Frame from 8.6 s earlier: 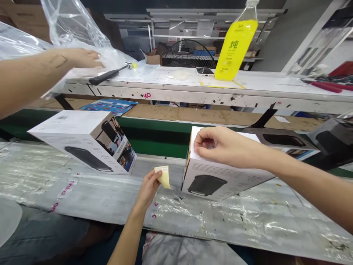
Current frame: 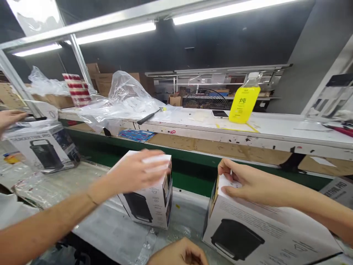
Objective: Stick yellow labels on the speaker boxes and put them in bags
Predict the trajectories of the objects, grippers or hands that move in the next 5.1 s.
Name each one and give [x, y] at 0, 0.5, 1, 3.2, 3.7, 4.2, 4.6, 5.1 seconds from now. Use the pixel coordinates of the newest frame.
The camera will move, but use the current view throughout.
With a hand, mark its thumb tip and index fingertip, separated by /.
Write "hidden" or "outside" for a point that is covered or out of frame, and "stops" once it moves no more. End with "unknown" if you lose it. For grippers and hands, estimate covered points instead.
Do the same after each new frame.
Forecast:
yellow label sheet: hidden hidden [156, 151] hidden outside [230, 228] [213, 196] [224, 216]
left hand: [162, 164]/[167, 174] [115, 148]/[135, 148] [159, 132]/[163, 141] unknown
right hand: [224, 188]/[223, 181] [194, 120]/[194, 124] [159, 113]/[161, 110] unknown

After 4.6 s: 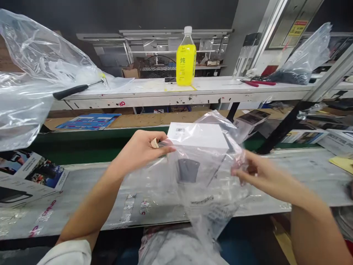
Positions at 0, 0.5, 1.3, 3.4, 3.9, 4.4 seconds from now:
yellow label sheet: [155, 144] [162, 152] hidden [163, 161] hidden hidden
clear plastic bag: [196, 180] [208, 196] [194, 199] [175, 144] [196, 148] [197, 149]
left hand: [178, 153]/[172, 155] [184, 165]/[178, 160] [168, 170]/[162, 175] [171, 157]/[172, 158] [168, 173]/[170, 169] [179, 184]/[179, 182]
right hand: [235, 168]/[238, 160] [213, 159]/[228, 170] [232, 160]/[236, 167] [212, 153]/[210, 151] [207, 165]/[207, 166] unknown

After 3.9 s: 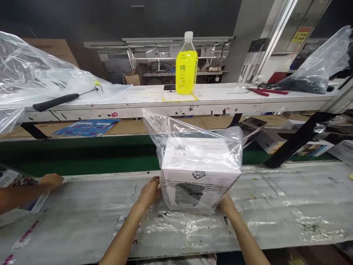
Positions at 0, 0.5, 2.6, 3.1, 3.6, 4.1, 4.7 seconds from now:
yellow label sheet: hidden hidden hidden [165, 183] [155, 179] [130, 171] [190, 167]
white speaker box: [199, 174] [194, 171] [57, 169] stops
white speaker box: [250, 131] [250, 131] hidden [214, 162] [199, 165] [187, 174] [187, 174]
clear plastic bag: [197, 162] [199, 163] [45, 165] stops
left hand: [165, 192]/[168, 187] [178, 207]/[178, 203] unknown

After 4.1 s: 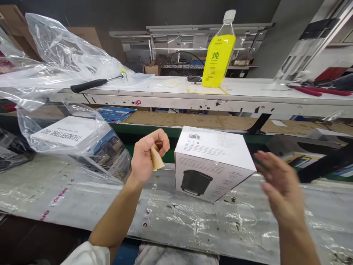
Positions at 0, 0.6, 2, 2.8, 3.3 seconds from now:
yellow label sheet: [157, 158] [225, 165] [180, 146] [165, 176] [163, 176]
left hand: [158, 136]/[167, 150] [228, 154]/[219, 152] [175, 130]/[174, 145] [167, 159]/[169, 169] [167, 159]/[169, 169]
right hand: [257, 182]/[259, 164] [229, 161]/[233, 149] [204, 141]/[206, 143] [180, 146]/[186, 150] [186, 144]/[188, 135]

